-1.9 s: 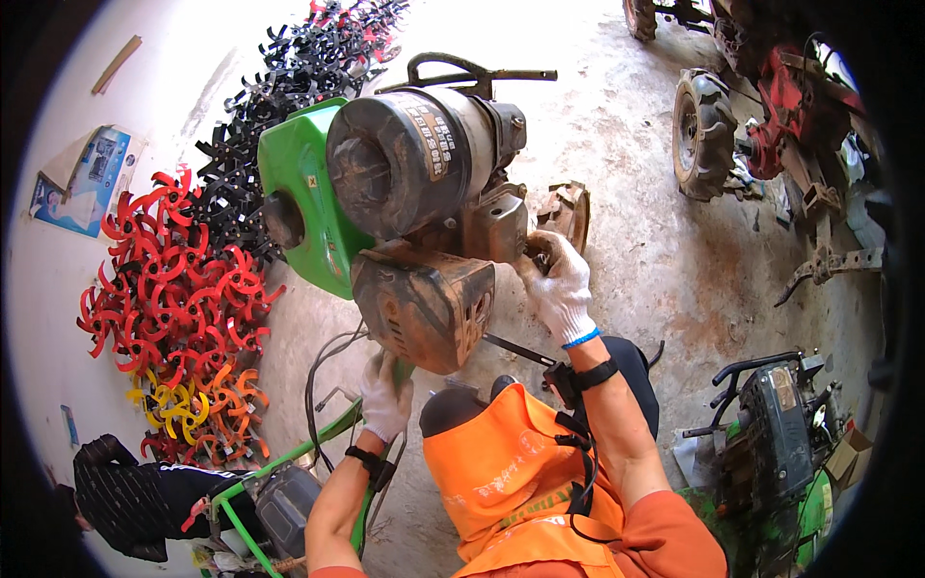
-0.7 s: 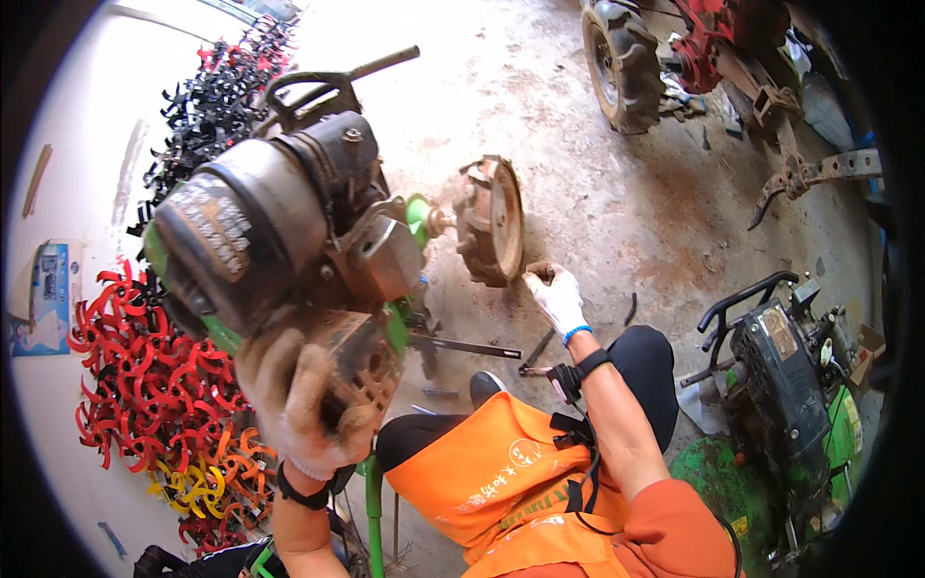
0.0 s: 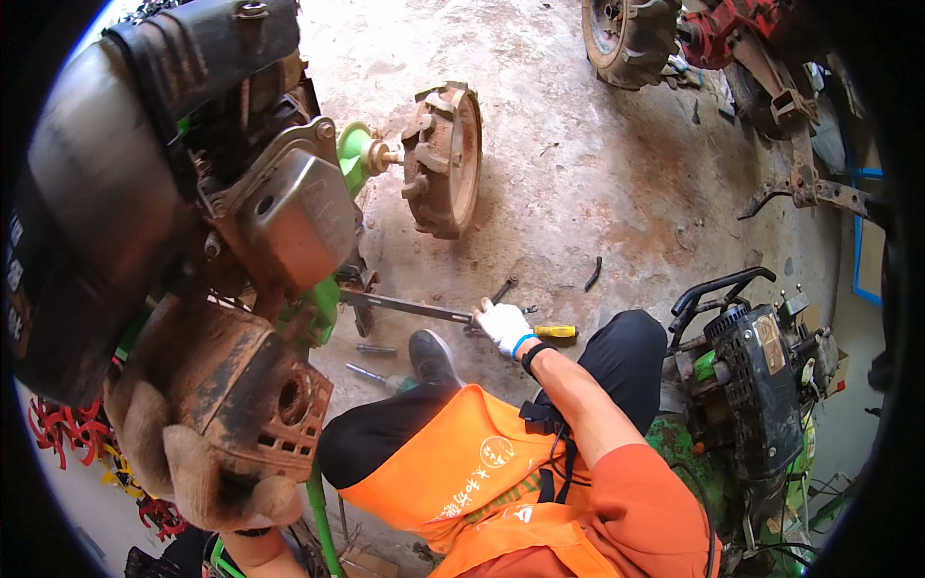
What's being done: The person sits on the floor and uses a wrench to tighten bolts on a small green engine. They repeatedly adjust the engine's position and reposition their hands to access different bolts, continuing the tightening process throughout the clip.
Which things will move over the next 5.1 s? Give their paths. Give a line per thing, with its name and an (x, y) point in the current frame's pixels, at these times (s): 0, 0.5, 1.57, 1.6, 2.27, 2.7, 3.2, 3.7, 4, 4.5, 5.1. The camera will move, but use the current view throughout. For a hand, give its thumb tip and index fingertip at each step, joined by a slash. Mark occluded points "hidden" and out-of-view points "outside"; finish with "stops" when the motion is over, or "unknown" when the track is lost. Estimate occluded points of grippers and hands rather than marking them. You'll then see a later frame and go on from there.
small metal wrench: (502, 292) (498, 294) (350, 141) (345, 144) (322, 134) (301, 144) (291, 141) (297, 156) (315, 146) (348, 140) hidden
left hand: (278, 514)/(169, 425) (275, 502)/(167, 427) (285, 459)/(203, 414) (286, 459)/(204, 415) (301, 434)/(240, 413) (303, 435)/(232, 404) (299, 427)/(232, 402) (298, 419)/(234, 392) (301, 417)/(233, 394) (327, 429)/(253, 401) (335, 522)/(306, 453)
right hand: (484, 319)/(479, 311) (485, 297)/(485, 296) (353, 166)/(325, 134) (355, 168)/(322, 135) (348, 151)/(343, 122) (353, 148)/(340, 123) (361, 144)/(349, 126) (361, 140)/(358, 127) (375, 135)/(360, 118) (385, 136)/(391, 118) (487, 124)/(468, 128)

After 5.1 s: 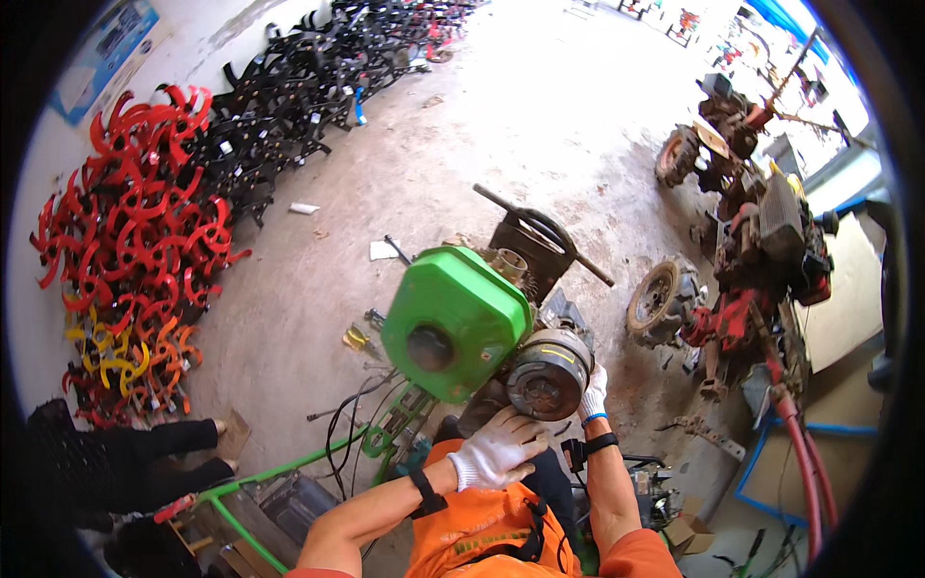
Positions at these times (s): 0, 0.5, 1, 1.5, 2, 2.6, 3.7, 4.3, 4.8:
small metal wrench: hidden hidden hidden hidden hidden (510, 367) (568, 426) hidden hidden
left hand: (530, 468)/(545, 444) (585, 422)/(564, 342) unknown
right hand: (580, 359)/(571, 353) (620, 345)/(619, 335) (565, 207)/(560, 199) (522, 193)/(513, 185) (478, 250)/(465, 240) (516, 378)/(493, 382) (541, 403)/(525, 407) (534, 406)/(521, 406) (520, 401)/(509, 409)

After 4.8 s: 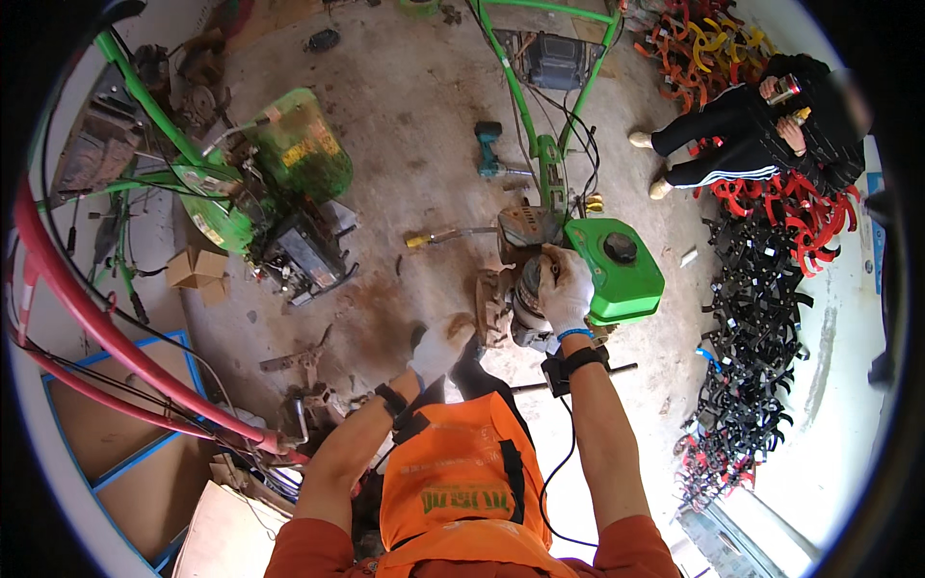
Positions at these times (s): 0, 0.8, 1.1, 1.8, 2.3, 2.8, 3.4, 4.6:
left hand: (471, 328)/(469, 319) (509, 317)/(508, 317) (514, 317)/(510, 320) (501, 308)/(497, 308) (498, 308)/(495, 305) (496, 303)/(493, 298) (494, 307)/(492, 302) (497, 308)/(497, 306)
right hand: (544, 262)/(545, 251) (570, 266)/(569, 257) (568, 271)/(567, 262) (539, 265)/(537, 254) stops

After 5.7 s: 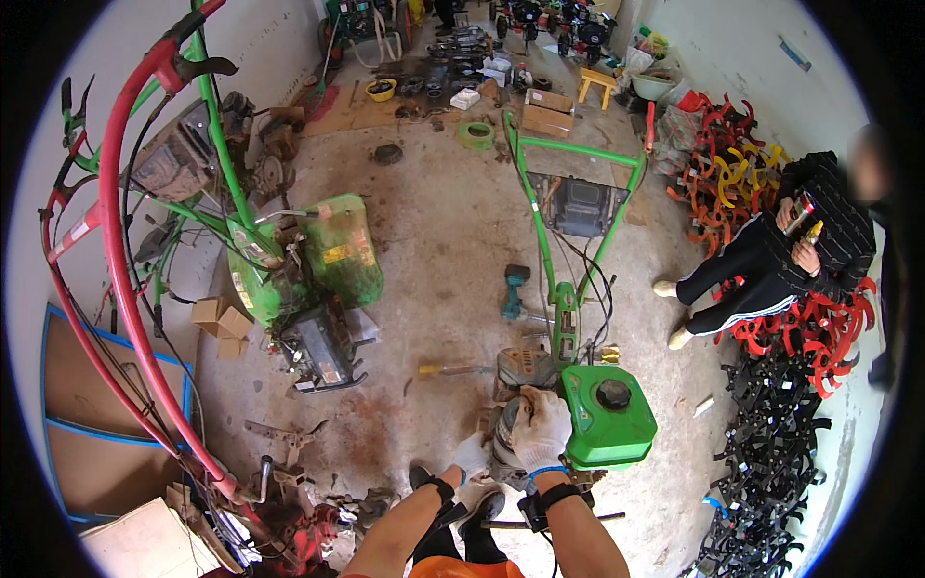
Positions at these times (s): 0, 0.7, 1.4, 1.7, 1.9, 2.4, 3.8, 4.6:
small metal wrench: hidden hidden hidden hidden hidden hidden (499, 437) (498, 466)
left hand: (489, 442)/(489, 439) (490, 441)/(488, 440) (491, 445)/(486, 443) (490, 441)/(487, 442) (491, 442)/(487, 443) (464, 446)/(464, 443) (492, 441)/(498, 438) (501, 474)/(502, 468)
right hand: (523, 401)/(525, 393) (525, 401)/(526, 393) (525, 401)/(527, 392) (525, 401)/(526, 392) (526, 400)/(527, 393) (531, 403)/(531, 392) (548, 410)/(548, 400) (560, 393)/(561, 385)

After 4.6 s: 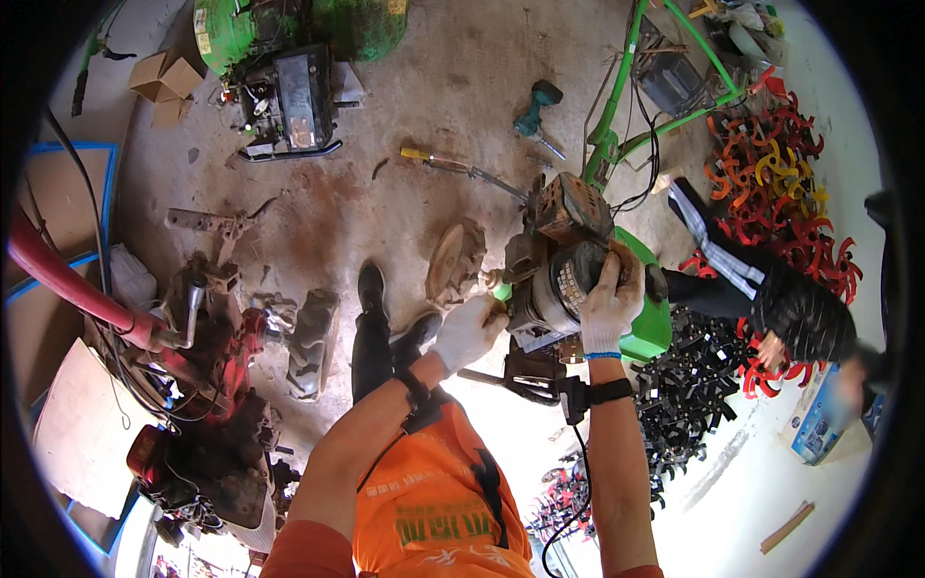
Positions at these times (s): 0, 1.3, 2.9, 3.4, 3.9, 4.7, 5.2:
small metal wrench: (499, 306) hidden hidden hidden (587, 221) (538, 182) (486, 186)
left hand: (503, 318)/(500, 309) (540, 247)/(528, 241) (531, 247)/(524, 243) (448, 271)/(446, 260) (571, 247)/(583, 215) (529, 191)/(531, 191) (484, 187)/(475, 191)
right hand: (614, 254)/(615, 245) (621, 289)/(622, 279) (592, 268)/(597, 256) (582, 248)/(586, 236) (646, 214)/(628, 185) (587, 234)/(582, 222) (626, 263)/(608, 247)

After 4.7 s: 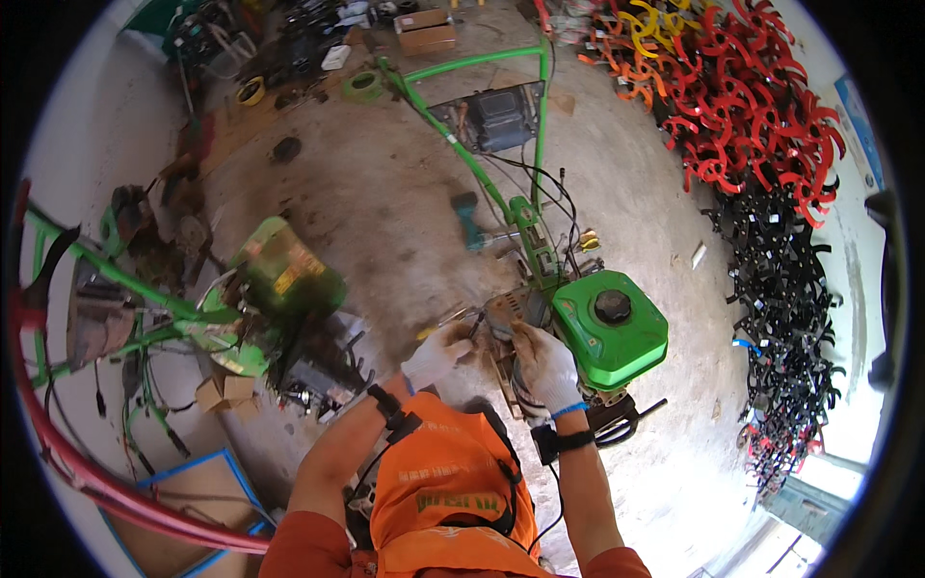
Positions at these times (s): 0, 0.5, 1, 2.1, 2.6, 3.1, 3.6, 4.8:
small metal wrench: (474, 329) (459, 347) (476, 343) hidden hidden hidden (504, 344) hidden
left hand: (472, 342)/(477, 336) (457, 351)/(457, 355) (477, 347)/(482, 345) (494, 330)/(497, 325) (492, 315)/(507, 302) (500, 322)/(513, 314) (505, 343)/(497, 349) (501, 335)/(499, 340)
right hand: (522, 339)/(520, 327) (549, 346)/(544, 332) (553, 349)/(551, 333) (550, 354)/(552, 340) (549, 357)/(557, 341) (551, 355)/(554, 342) (539, 392)/(561, 358) (515, 426)/(537, 400)

